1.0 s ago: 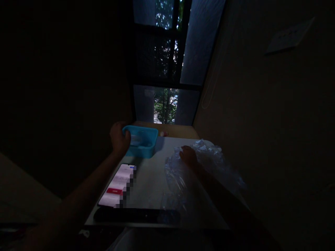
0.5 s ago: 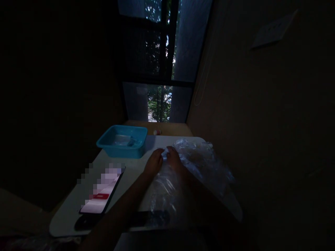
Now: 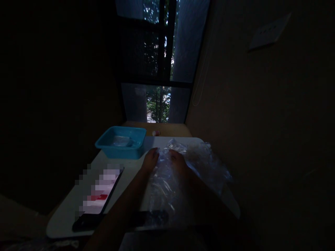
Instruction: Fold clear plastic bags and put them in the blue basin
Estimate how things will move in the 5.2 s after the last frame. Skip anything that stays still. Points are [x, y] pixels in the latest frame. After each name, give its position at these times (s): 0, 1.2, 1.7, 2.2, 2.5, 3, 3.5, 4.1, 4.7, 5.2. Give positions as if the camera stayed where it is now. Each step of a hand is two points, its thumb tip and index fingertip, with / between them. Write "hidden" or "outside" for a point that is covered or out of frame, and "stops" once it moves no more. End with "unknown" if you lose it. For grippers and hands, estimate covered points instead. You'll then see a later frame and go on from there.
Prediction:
clear plastic bag: [163, 180] [165, 169] stops
left hand: [158, 153]/[158, 148] [161, 140]/[158, 136] [162, 141]/[161, 136] [167, 146]/[167, 141] [159, 139]/[161, 138] [156, 138]/[160, 138] [156, 137]/[162, 136] [158, 138]/[162, 134] [162, 139]/[163, 137] [162, 140]/[163, 138]
right hand: [172, 156]/[168, 151] [175, 144]/[175, 139] [178, 141]/[179, 138] unknown

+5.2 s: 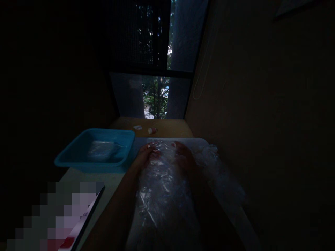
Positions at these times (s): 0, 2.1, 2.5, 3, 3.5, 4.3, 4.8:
left hand: [156, 147]/[158, 143] [151, 142]/[152, 141] [152, 143]/[154, 142] [155, 148]/[156, 147] [154, 148]/[155, 146] [153, 147]/[155, 145] [154, 150]/[152, 151]
right hand: [177, 151]/[174, 146] [179, 149]/[173, 149] [178, 145]/[174, 146] [177, 147]/[174, 151] [177, 149]/[174, 145] [177, 152]/[175, 146] [179, 152]/[180, 154]

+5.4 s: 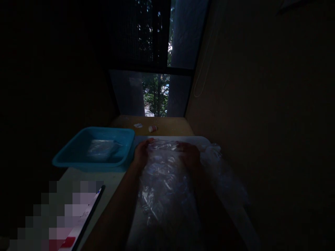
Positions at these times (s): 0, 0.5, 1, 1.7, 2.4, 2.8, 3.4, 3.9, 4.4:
clear plastic bag: [166, 184] [165, 184] [166, 184] [164, 186] [166, 194] [161, 214] [129, 226] [133, 216] [147, 219]
left hand: [146, 142]/[150, 141] [154, 143]/[155, 142] [156, 144]/[156, 146] [153, 141]/[153, 144] [156, 140]/[156, 142] [139, 163]/[139, 163] [98, 205]/[98, 212] [106, 192]/[106, 198] [125, 206]/[130, 202]
right hand: [182, 150]/[179, 146] [178, 147]/[177, 143] [181, 144]/[180, 141] [178, 146]/[177, 144] [183, 139]/[182, 143] [179, 161]/[177, 160] [145, 189]/[144, 193] [152, 187]/[152, 186] [165, 189]/[166, 187]

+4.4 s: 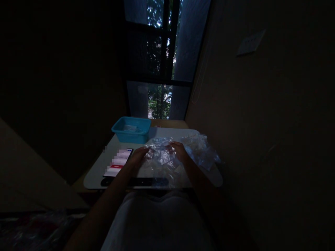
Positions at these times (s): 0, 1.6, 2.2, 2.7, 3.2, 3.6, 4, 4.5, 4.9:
clear plastic bag: [160, 157] [160, 155] [160, 156] [161, 154] [160, 152] [163, 152] [165, 150] stops
left hand: [150, 148]/[151, 150] [156, 142]/[156, 144] [155, 145]/[154, 147] [155, 147]/[156, 144] [155, 146]/[157, 141] [156, 144]/[159, 140] [158, 142]/[161, 138] [159, 148]/[165, 145] [155, 142]/[154, 142]
right hand: [169, 142]/[169, 145] [169, 145]/[167, 145] [167, 147]/[167, 147] [170, 145]/[167, 148] [172, 142]/[167, 145] [173, 144]/[172, 143] [175, 141]/[177, 136] [166, 143]/[162, 138] [170, 140]/[169, 141]

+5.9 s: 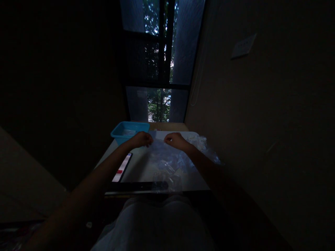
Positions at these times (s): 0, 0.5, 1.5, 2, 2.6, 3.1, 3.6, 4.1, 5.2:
left hand: [153, 142]/[152, 144] [157, 141]/[157, 144] [151, 139]/[151, 142] [151, 137]/[151, 141] [148, 138]/[149, 140] [151, 138]/[151, 136] [150, 140]/[159, 146] [159, 148]/[157, 145] [156, 150]/[155, 143]
right hand: [166, 141]/[164, 143] [164, 142]/[162, 143] [172, 143]/[171, 145] [171, 143]/[170, 137] [170, 141]/[168, 143] [170, 140]/[167, 142] [173, 136]/[174, 137] [172, 142]/[174, 143] [172, 143]/[172, 138]

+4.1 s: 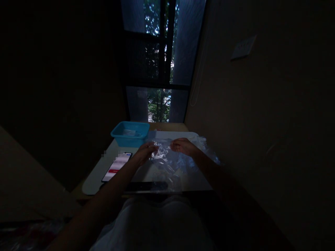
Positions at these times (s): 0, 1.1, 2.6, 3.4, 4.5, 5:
clear plastic bag: [163, 148] [162, 147] [162, 146] [164, 145] [161, 141] [162, 139]
left hand: [159, 148]/[157, 145] [156, 150]/[155, 143] [154, 144]/[152, 145] [166, 147]/[164, 142] [158, 141]/[157, 142] [156, 139]/[154, 142]
right hand: [172, 142]/[174, 143] [172, 143]/[172, 138] [173, 140]/[171, 140] [166, 139]/[169, 142] [165, 145]/[164, 143] [170, 141]/[168, 142]

